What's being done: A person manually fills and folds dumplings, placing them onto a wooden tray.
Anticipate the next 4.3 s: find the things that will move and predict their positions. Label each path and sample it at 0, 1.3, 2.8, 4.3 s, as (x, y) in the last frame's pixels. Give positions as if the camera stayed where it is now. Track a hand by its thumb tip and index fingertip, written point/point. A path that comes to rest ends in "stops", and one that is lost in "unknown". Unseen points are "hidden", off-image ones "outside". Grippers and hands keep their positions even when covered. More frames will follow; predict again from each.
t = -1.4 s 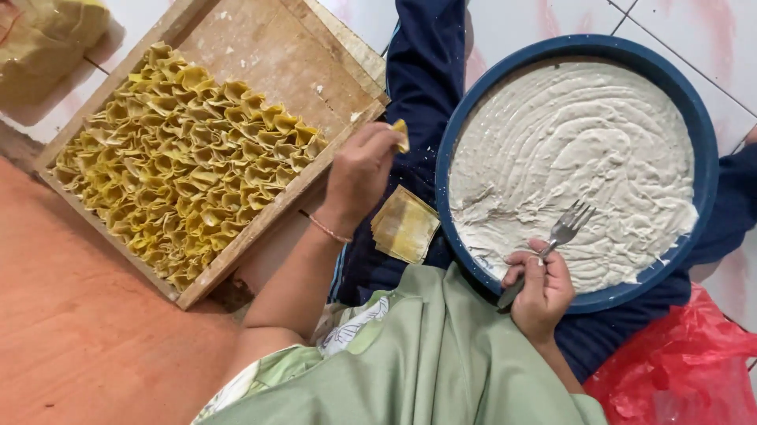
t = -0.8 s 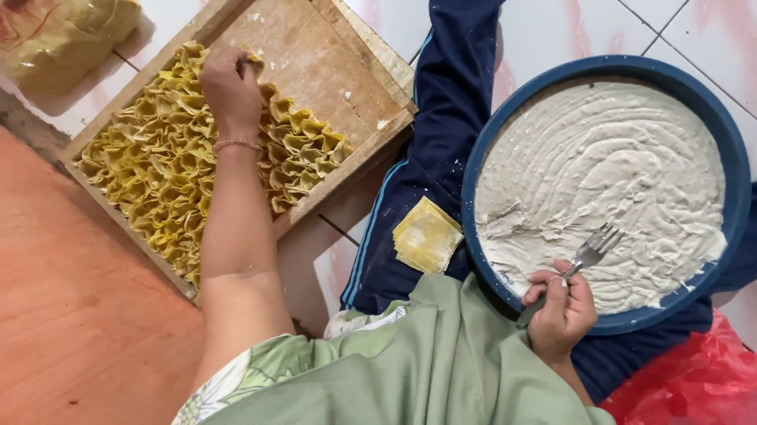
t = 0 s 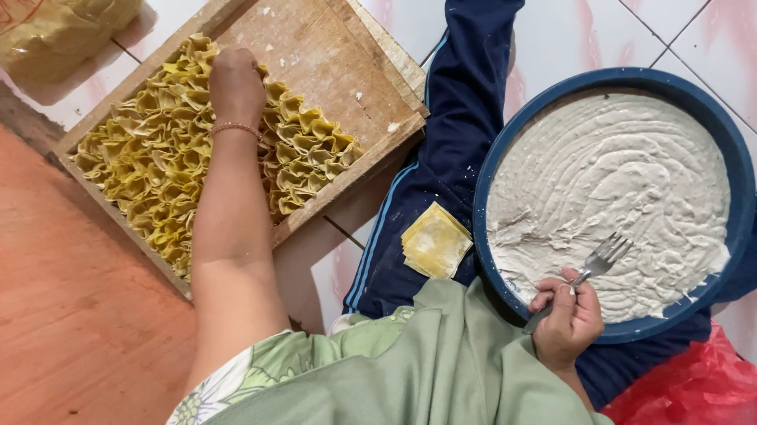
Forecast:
metal fork: (581, 279) (575, 275) (661, 318) (615, 300)
yellow dumpling wrapper: (436, 240) (440, 237) (467, 219) (534, 248)
left hand: (240, 70)/(256, 83) (451, 268)/(448, 268) (473, 210)/(479, 199) (539, 226)/(555, 225)
right hand: (567, 286)/(559, 274) (572, 286)/(567, 276) (670, 319)/(654, 301) (631, 311)/(617, 293)

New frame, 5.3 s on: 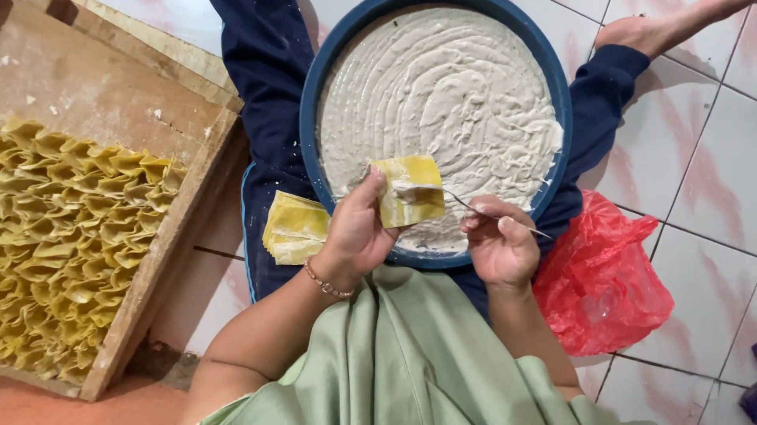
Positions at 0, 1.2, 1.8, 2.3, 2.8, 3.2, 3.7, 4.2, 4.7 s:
metal fork: (475, 210) (518, 212) (494, 201) (507, 192) (504, 204) (515, 209) (503, 223) (506, 217) (554, 248)
yellow dumpling wrapper: (408, 191) (384, 176) (373, 172) (372, 174) (413, 209) (413, 212) (413, 215) (406, 211) (393, 188)
left hand: (381, 171)/(404, 160) (350, 160)/(379, 151) (341, 162)/(363, 153) (344, 160)/(365, 153) (387, 181)/(391, 216) (388, 184)/(387, 220) (393, 183)/(414, 188) (386, 180)/(408, 180) (362, 174)/(387, 168)
right hand: (503, 224)/(484, 208) (529, 222)/(525, 210) (496, 197)/(487, 193) (529, 190)/(517, 185) (525, 200)/(511, 196) (535, 209)/(525, 202) (521, 234)/(511, 223) (528, 232)/(522, 220) (545, 244)/(506, 229)

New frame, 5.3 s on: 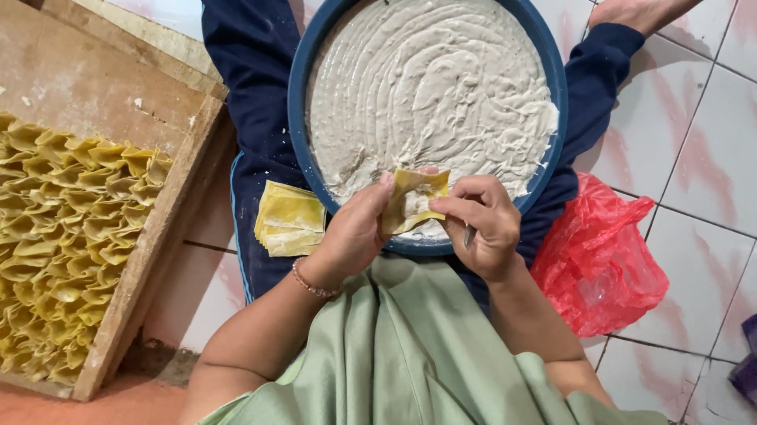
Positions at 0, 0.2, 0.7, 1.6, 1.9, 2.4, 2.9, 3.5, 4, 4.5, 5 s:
metal fork: (468, 231) (463, 229) (470, 233) (489, 228) (484, 233) (497, 220) (497, 241) (482, 245) (494, 238) (492, 229) (497, 215)
yellow dumpling wrapper: (415, 199) (415, 211) (413, 225) (432, 213) (431, 217) (420, 204) (419, 205) (419, 208) (423, 214) (429, 213) (430, 210)
left hand: (391, 171)/(422, 189) (409, 181)/(432, 218) (409, 184)/(446, 194) (423, 207)/(440, 193) (426, 212)/(435, 200) (413, 195)/(424, 186) (410, 197)/(423, 187) (412, 199)/(422, 187) (416, 205)/(425, 192) stops
right hand: (435, 200)/(432, 204) (429, 200)/(430, 205) (421, 218)/(423, 210) (434, 211)/(443, 206) (430, 217)/(441, 215) (444, 209)/(450, 190) (447, 215)/(454, 208) (438, 221)/(440, 217) (445, 216)/(450, 215) (453, 209)/(451, 209) (454, 196)/(448, 197)

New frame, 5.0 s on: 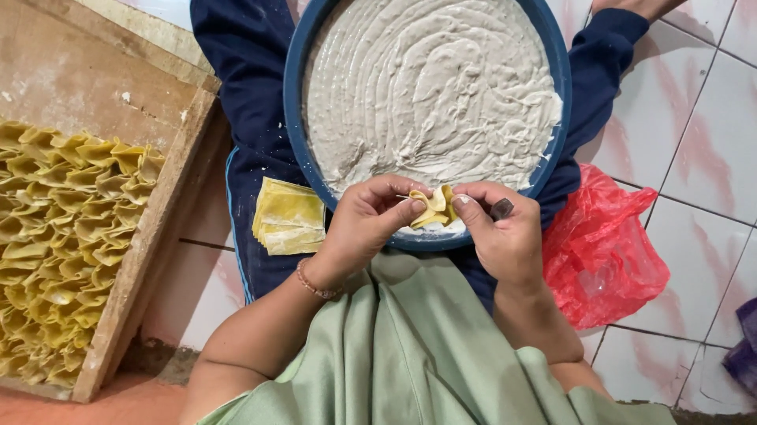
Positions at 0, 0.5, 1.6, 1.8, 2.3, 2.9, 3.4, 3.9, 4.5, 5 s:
metal fork: (502, 210) (488, 215) (495, 215) (481, 219) (467, 234) (473, 223) (482, 213) (496, 215) (526, 195) (545, 184)
yellow dumpling wrapper: (433, 205) (437, 190) (421, 185) (422, 186) (423, 194) (410, 178) (430, 198) (438, 203) (394, 178) (361, 152)
left hand: (423, 203)/(425, 189) (419, 199)/(425, 177) (408, 190)/(411, 158) (409, 188)/(412, 161) (420, 193)/(418, 173) (405, 180)/(404, 169) (423, 205)/(428, 169) (433, 216)/(457, 212) (387, 182)/(383, 171) (353, 159)/(351, 152)
right hand: (457, 191)/(451, 192) (437, 203)/(448, 184) (443, 191)/(444, 177) (428, 208)/(436, 176) (442, 199)/(432, 191) (431, 202)/(439, 187) (440, 204)/(437, 186) (454, 201)/(445, 182) (587, 187)/(526, 165) (620, 188)/(578, 173)

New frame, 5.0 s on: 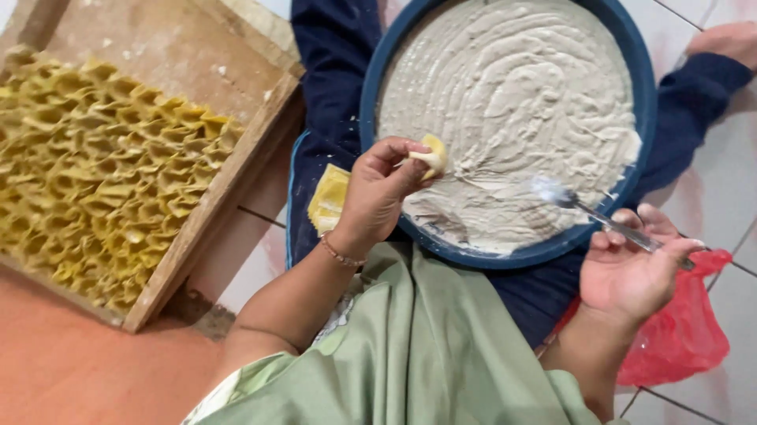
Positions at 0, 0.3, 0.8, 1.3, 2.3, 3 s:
metal fork: (609, 222) (572, 201) (512, 199) (525, 180) stops
yellow dumpling wrapper: (431, 156) (405, 146) (223, 96) (59, 47) hidden hidden
left hand: (421, 161)/(420, 154) (397, 151)/(396, 144) (230, 100)/(224, 98) (57, 47)/(60, 49) (95, 72)/(108, 72) (64, 64)/(61, 45)
right hand: (696, 242)/(649, 218) (646, 243)/(600, 215) (536, 249)/(534, 223) (501, 230)/(498, 221) stops

